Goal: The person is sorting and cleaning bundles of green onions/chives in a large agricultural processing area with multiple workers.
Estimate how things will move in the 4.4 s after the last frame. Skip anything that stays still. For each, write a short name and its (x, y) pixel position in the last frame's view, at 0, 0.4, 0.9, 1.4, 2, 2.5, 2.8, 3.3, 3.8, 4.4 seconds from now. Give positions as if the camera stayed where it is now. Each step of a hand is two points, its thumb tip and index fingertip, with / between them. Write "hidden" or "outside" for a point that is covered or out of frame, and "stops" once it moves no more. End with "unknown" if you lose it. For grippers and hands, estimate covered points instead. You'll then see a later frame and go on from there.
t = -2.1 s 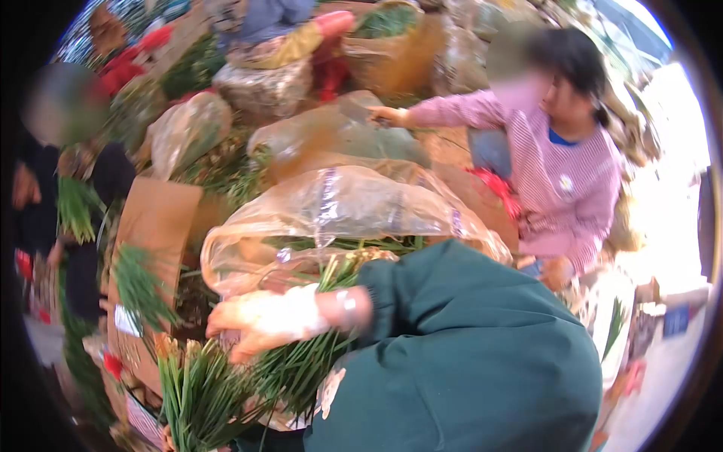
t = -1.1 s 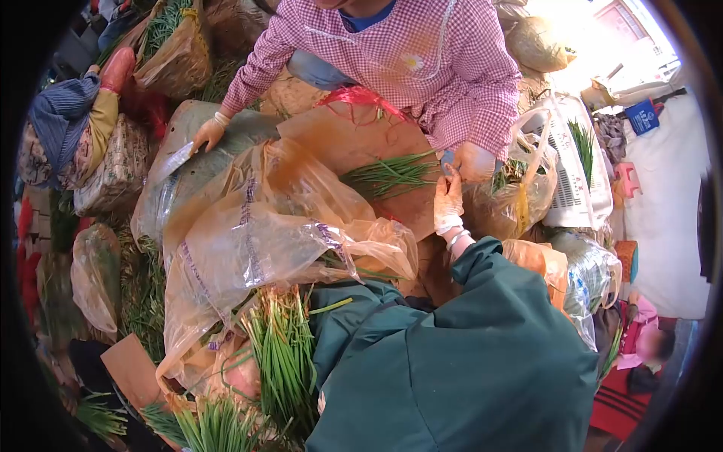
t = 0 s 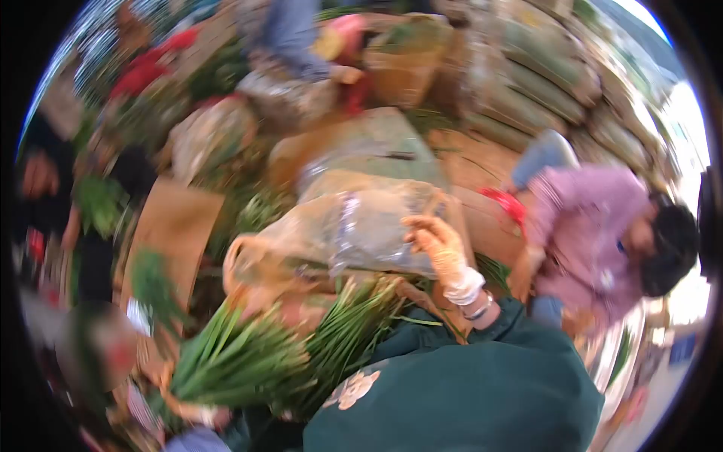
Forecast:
bunch of green chives: (237, 364) (221, 338) (196, 367) (195, 397) (184, 399) (188, 401) (185, 400) (172, 412) (195, 408) (190, 408)
left hand: (167, 357)/(170, 349) (160, 367)/(154, 356) (166, 402)/(158, 391) (177, 447)/(167, 441) (173, 440)/(163, 432) (167, 446)/(162, 438) (167, 445)/(161, 438) (165, 451)/(160, 444) (168, 451)/(164, 445) outside/(169, 451)
right hand: (436, 227)/(426, 216) (296, 258)/(284, 244) (207, 311)/(207, 318) (209, 218)/(208, 228) (182, 356)/(175, 354) (200, 267)/(197, 264) (172, 336)/(174, 335) (179, 360)/(179, 356) (188, 321)/(154, 303) (196, 299)/(187, 292)

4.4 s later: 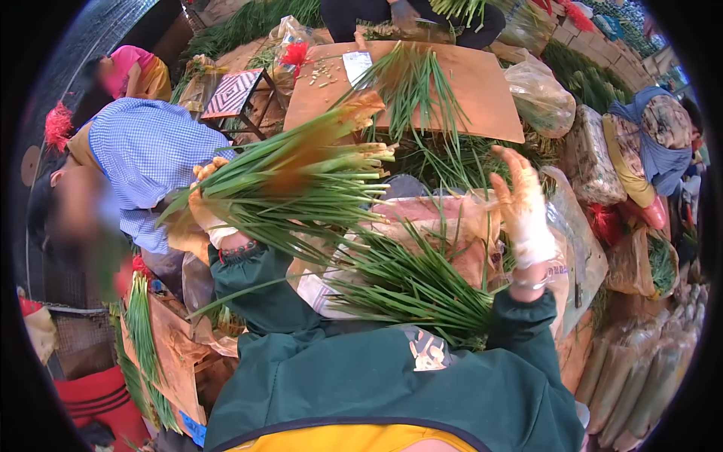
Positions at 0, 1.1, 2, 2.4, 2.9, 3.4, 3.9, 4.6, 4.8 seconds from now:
bunch of green chives: (285, 181) (288, 163) (304, 164) (303, 167) (326, 159) (339, 157) (342, 156) (350, 89) (382, 63)
left hand: (203, 178)/(202, 171) (210, 173)/(217, 160) (247, 155)/(238, 141) (211, 159)/(214, 148) (239, 162)/(258, 146) (258, 152)/(276, 141) (279, 155)/(298, 141) (268, 158)/(287, 150) (267, 181)/(275, 182)
right hand: (484, 176)/(484, 161) (462, 193)/(468, 166) (448, 157)/(435, 126) (408, 156)/(395, 132) (455, 153)/(417, 79) (436, 184)/(425, 102) (387, 108)/(386, 48) (451, 5)/outside outside

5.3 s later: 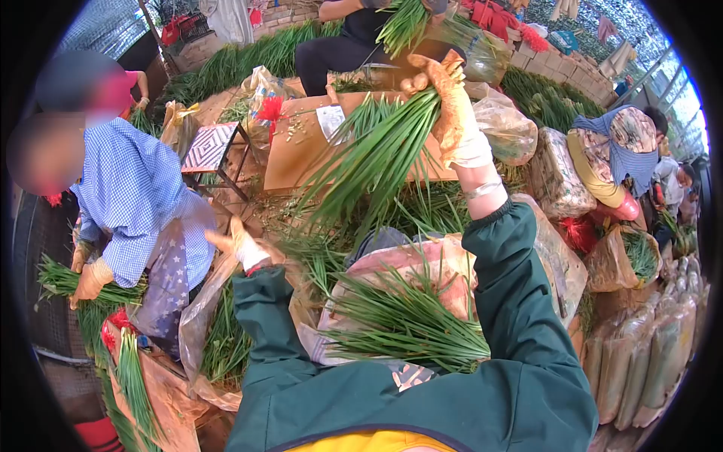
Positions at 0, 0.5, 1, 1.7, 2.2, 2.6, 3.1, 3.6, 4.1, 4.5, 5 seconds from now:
bunch of green chives: (378, 156) (354, 178) (333, 206) (293, 240) (300, 243) (312, 246) (296, 259) (333, 258) (404, 205) (348, 203) (330, 217)
left hand: (234, 217)/(227, 213) (374, 184)/(384, 174) (353, 216)/(366, 190) (305, 251)/(326, 233) (322, 264)/(328, 242) (325, 269)/(340, 246) (298, 270)/(322, 256) (346, 242)/(359, 237) (241, 240)/(245, 227) (370, 201)/(375, 179) (322, 147)/(344, 142)
right hand: (433, 64)/(412, 60) (389, 72)/(393, 37) (475, 48)/(469, 44) (328, 182)/(322, 184) (382, 193)/(374, 156) (349, 218)/(340, 209) (447, 123)/(444, 116) (352, 154)/(337, 159) (474, 91)/(458, 85) (394, 108)/(377, 108) (377, 149)/(335, 153)

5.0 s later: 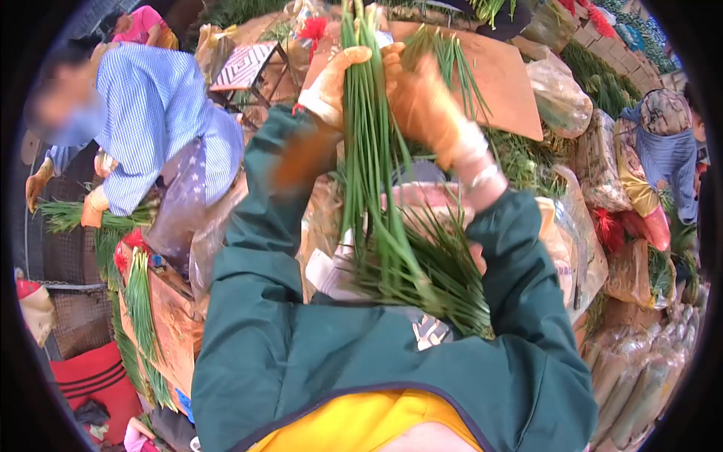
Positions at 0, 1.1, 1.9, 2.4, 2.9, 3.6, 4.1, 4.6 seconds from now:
bunch of green chives: (368, 130) (380, 152) (354, 145) (351, 106) (416, 80) stops
bunch of green chives: (432, 277) (432, 277) (432, 277) (432, 277) (432, 277) (432, 277) (468, 312) (469, 259)
left hand: (368, 55)/(394, 55) (362, 74)/(379, 71) (286, 66)/(298, 64) (284, 52)/(293, 50) (417, 51)/(417, 50) (493, 312)/(533, 275) (470, 304)/(495, 286) (442, 246)/(468, 204)
right hand: (434, 62)/(383, 60) (406, 137)/(395, 106) (462, 155)/(461, 148) (466, 100)/(467, 63) (462, 114)/(476, 85) (587, 346)/(585, 336) (484, 333)/(514, 290) (507, 320)/(499, 297)

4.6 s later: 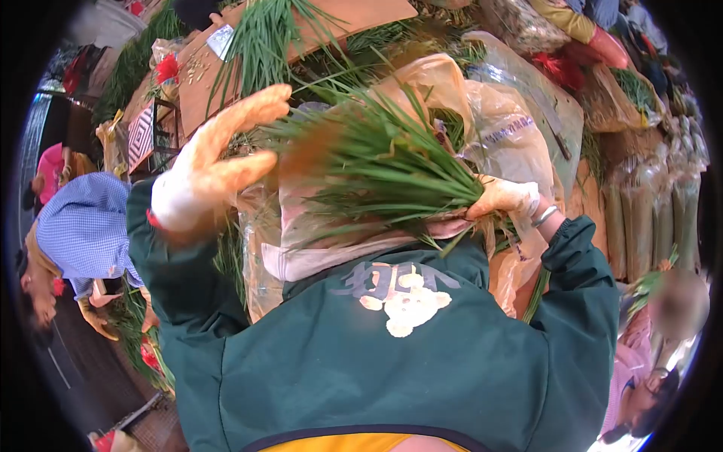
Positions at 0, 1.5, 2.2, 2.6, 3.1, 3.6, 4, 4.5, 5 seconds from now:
bunch of green chives: (390, 167) outside outside (314, 76) (303, 128) (211, 88) (226, 102) (239, 139) (233, 153)
left hand: (261, 176)/(284, 116) (346, 27)/(347, 9) outside (227, 17)/(238, 6) (237, 119)/(249, 99) (222, 50)/(226, 31) (141, 103)/(155, 84) (158, 174)/(157, 159) (161, 194)/(166, 174)
right hand: (475, 209)/(454, 188) (348, 61)/(356, 1) (371, 59)/(361, 20) (431, 80)/(396, 32) (380, 158)/(379, 100) (483, 125)/(501, 92) (459, 124)/(466, 83) (360, 64)/(351, 58) (388, 55)/(391, 27)

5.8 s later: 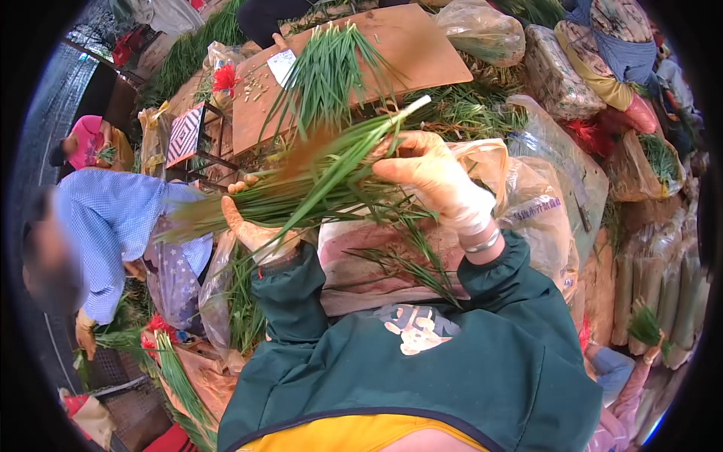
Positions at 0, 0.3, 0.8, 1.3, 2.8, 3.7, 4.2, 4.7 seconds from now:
bunch of green chives: (294, 192) (295, 192) (289, 200) (289, 205) (261, 168) (276, 168) (290, 169) (303, 176)
left hand: (223, 198)/(233, 187) (222, 202)/(229, 196) (218, 206)/(224, 192) (217, 210)/(223, 198) (264, 183)/(311, 136) (280, 173)/(298, 147) (289, 161)/(307, 154) (279, 161)/(294, 157)
right hand: (389, 157)/(378, 152) (472, 108)/(461, 95) (409, 160)/(407, 114) (454, 122)/(441, 136) (399, 158)/(388, 183) (385, 165)/(376, 174) (376, 173)/(369, 175) (383, 173)/(381, 178)

